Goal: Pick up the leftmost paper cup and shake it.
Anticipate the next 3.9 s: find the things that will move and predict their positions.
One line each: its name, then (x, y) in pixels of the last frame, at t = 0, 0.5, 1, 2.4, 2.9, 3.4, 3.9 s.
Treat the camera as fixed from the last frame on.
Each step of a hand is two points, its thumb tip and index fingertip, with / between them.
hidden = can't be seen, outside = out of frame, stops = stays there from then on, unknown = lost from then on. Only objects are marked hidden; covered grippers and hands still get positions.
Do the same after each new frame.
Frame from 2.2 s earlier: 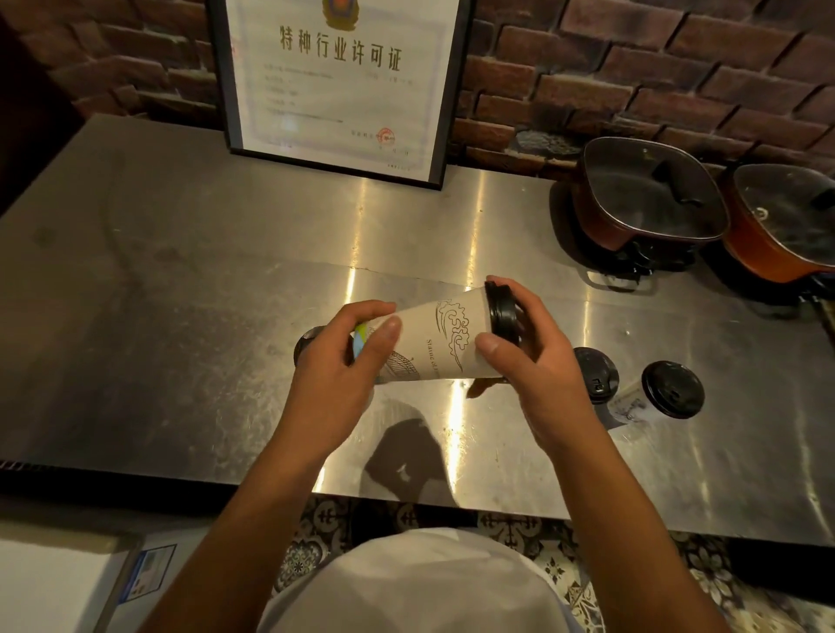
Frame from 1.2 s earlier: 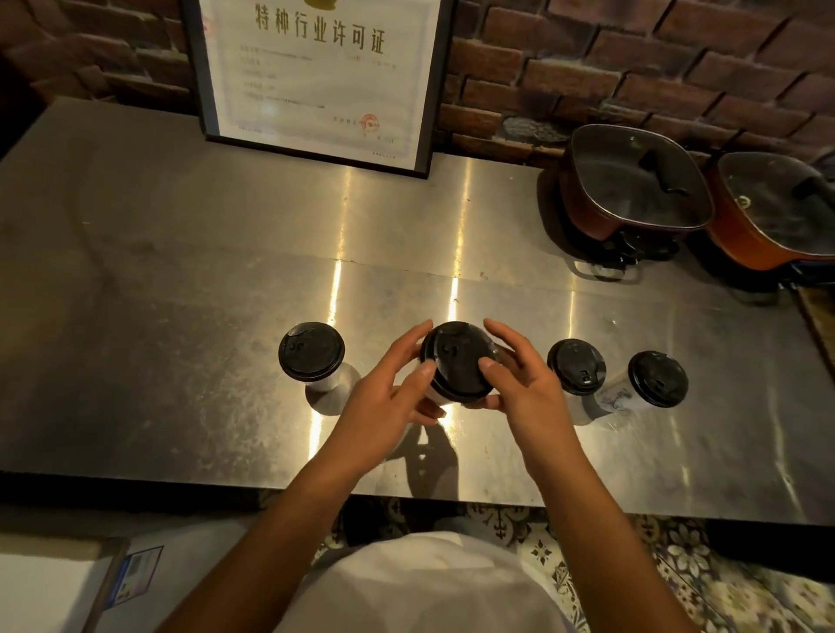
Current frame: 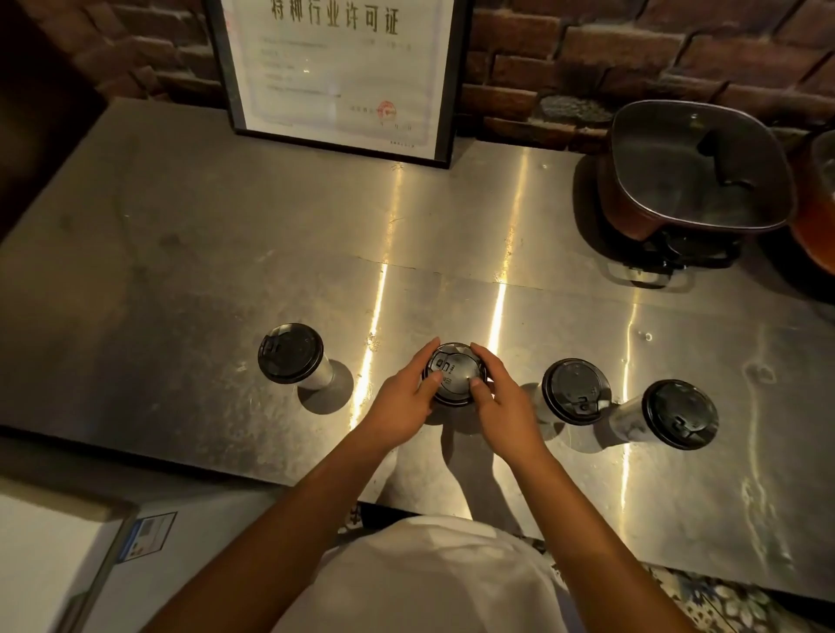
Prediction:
white paper cup with black lid: (455, 375) (438, 389) stops
white paper cup with black lid: (298, 359) (298, 359) (298, 359) (331, 420) (337, 419) (333, 420) (343, 411)
left hand: (439, 369)/(436, 336) (319, 355)/(321, 329) (245, 329)/(253, 301) (317, 413)/(324, 389) (316, 415)/(328, 390) (320, 413)/(332, 390) (308, 400)/(327, 389)
right hand: (475, 378)/(475, 345) (426, 347)/(433, 308) (294, 329)/(307, 296) (334, 377)/(332, 382) (339, 366)/(347, 390) (343, 369)/(353, 390) (317, 376)/(356, 368)

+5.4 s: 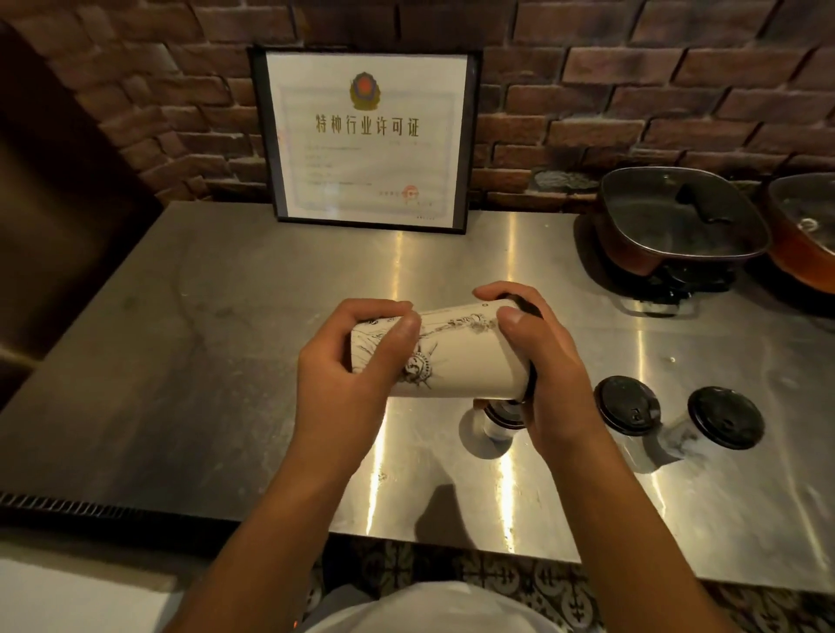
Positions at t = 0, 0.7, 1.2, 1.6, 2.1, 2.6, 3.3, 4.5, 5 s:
white paper cup with black lid: (444, 350) (445, 367) (450, 382) (425, 379) (430, 375) (437, 382) (435, 386) (402, 390) (393, 390)
left hand: (413, 317)/(408, 306) (416, 340)/(407, 324) (447, 396)/(426, 354) (383, 333)/(388, 340) (388, 349)/(384, 338) (408, 374)/(401, 333) (404, 382)/(401, 350) (340, 371)/(355, 374) (363, 387)/(364, 356)
right hand: (504, 315)/(477, 296) (486, 312)/(459, 331) (495, 329)/(464, 345) (475, 358)/(463, 323) (476, 325)/(456, 337) (474, 324)/(454, 348) (476, 333)/(452, 351) (421, 405)/(433, 334) (385, 432)/(407, 337)

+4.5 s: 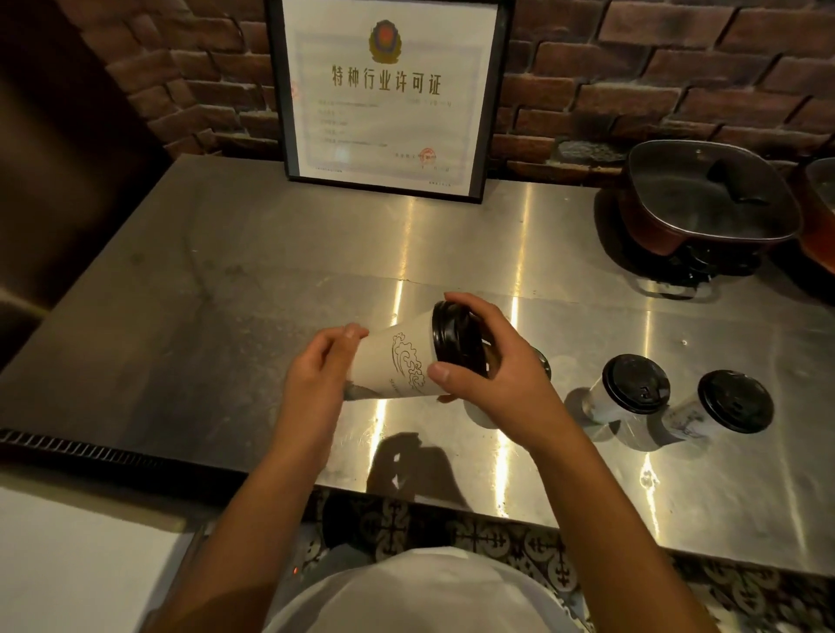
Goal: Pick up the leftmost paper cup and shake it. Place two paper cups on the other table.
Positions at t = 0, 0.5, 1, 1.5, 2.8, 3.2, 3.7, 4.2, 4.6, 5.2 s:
white paper cup with black lid: (536, 365) (536, 365) (536, 365) (536, 365) (520, 373) (501, 333) (292, 528) hidden hidden hidden
white paper cup with black lid: (415, 352) (407, 353) (363, 364) (376, 373) (382, 365) (374, 368) outside hidden hidden hidden
left hand: (353, 330)/(367, 334) (376, 346)/(377, 316) (337, 356)/(338, 324) (347, 364)/(354, 335) (421, 382)/(375, 335) (424, 387)/(361, 338) outside unknown
right hand: (435, 367)/(450, 297) (396, 392)/(422, 300) (366, 379)/(374, 332) (365, 368)/(381, 338) (494, 386)/(535, 346) (486, 359)/(511, 299) (279, 621)/(256, 483) unknown

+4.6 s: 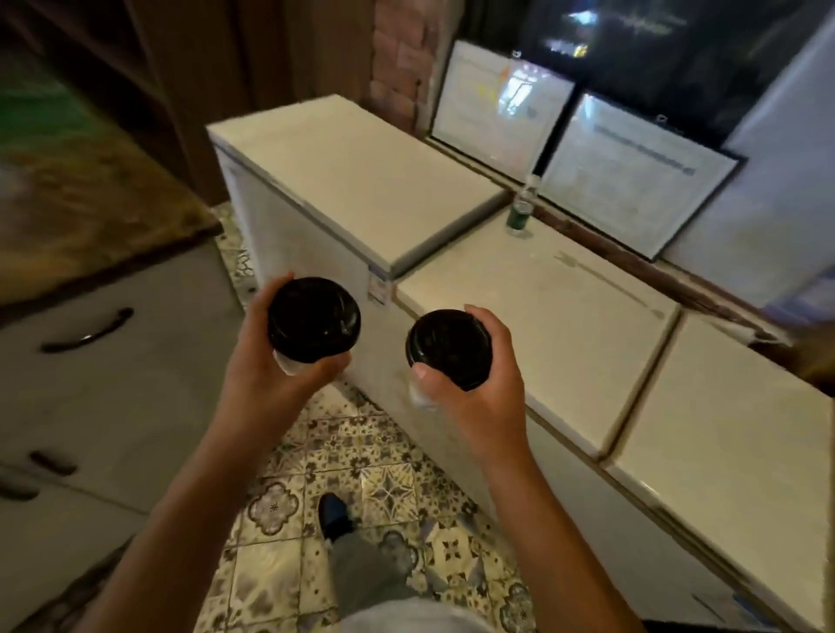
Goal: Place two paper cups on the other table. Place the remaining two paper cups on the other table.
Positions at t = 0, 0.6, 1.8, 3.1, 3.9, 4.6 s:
white paper cup with black lid: (445, 355) (164, 173) outside outside outside hidden
white paper cup with black lid: (312, 325) (19, 224) outside outside outside hidden
left hand: (348, 362)/(299, 277) (59, 202)/outside outside outside (19, 116)/(25, 91) (500, 302)/(516, 269)
right hand: (421, 371)/(463, 309) (128, 171)/(157, 131) outside outside (155, 132)/(174, 108) (627, 384)/(669, 365)

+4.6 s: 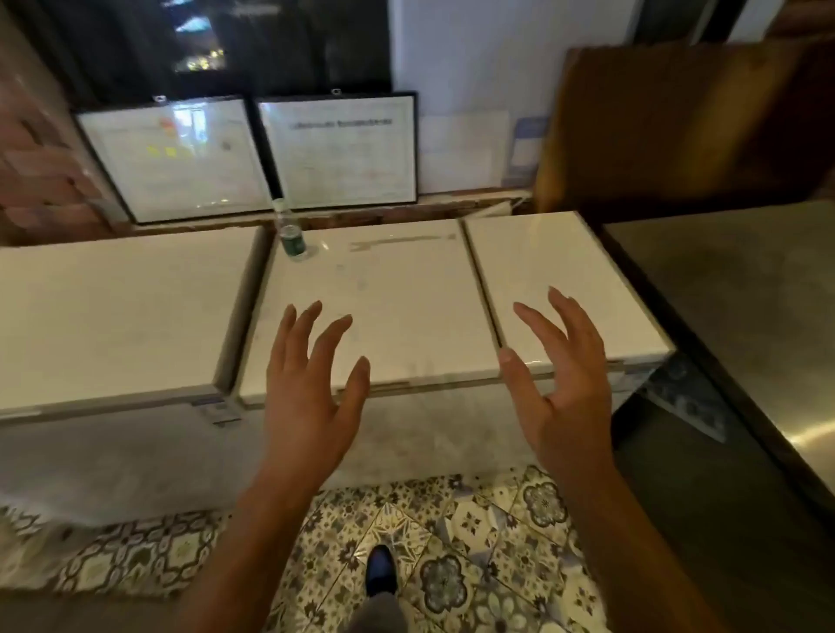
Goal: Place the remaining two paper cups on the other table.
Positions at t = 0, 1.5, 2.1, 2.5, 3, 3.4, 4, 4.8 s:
white paper cup with black lid: hidden outside outside outside outside outside outside (466, 331)
white paper cup with black lid: hidden outside outside outside outside outside outside (555, 270)
left hand: (363, 362)/(349, 320) outside outside outside outside outside outside (526, 313)/(450, 301)
right hand: (507, 348)/(517, 307) outside outside outside outside outside outside (562, 282)/(541, 239)

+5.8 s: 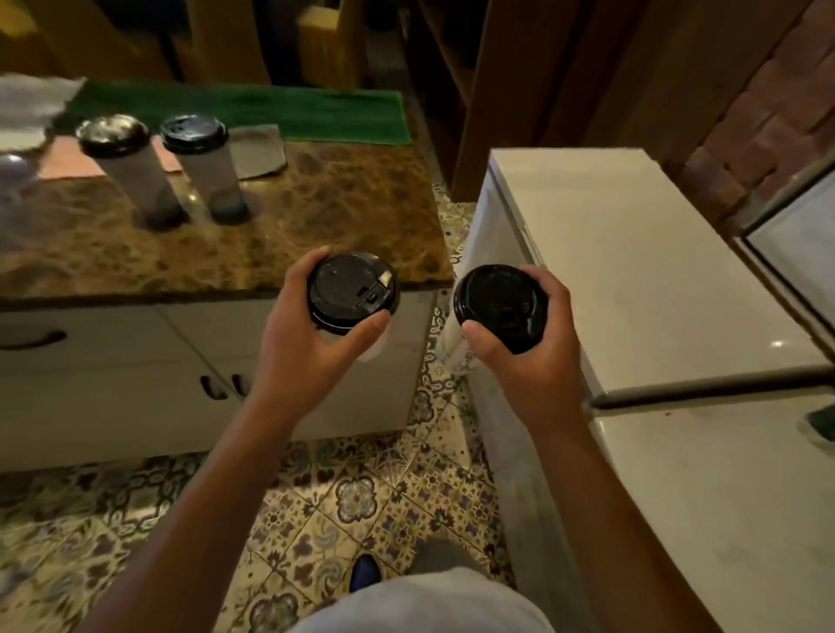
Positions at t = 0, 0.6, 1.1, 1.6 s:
white paper cup with black lid: (354, 300) (303, 169) (279, 149) (279, 146)
white paper cup with black lid: (494, 316) (398, 145) (353, 142) (353, 147)
left hand: (388, 318)/(335, 253) (327, 167)/(277, 140) (299, 144)/(252, 119) (297, 144)/(254, 119)
right hand: (469, 324)/(519, 266) (379, 139)/(403, 108) (332, 141)/(354, 108) (332, 151)/(355, 114)

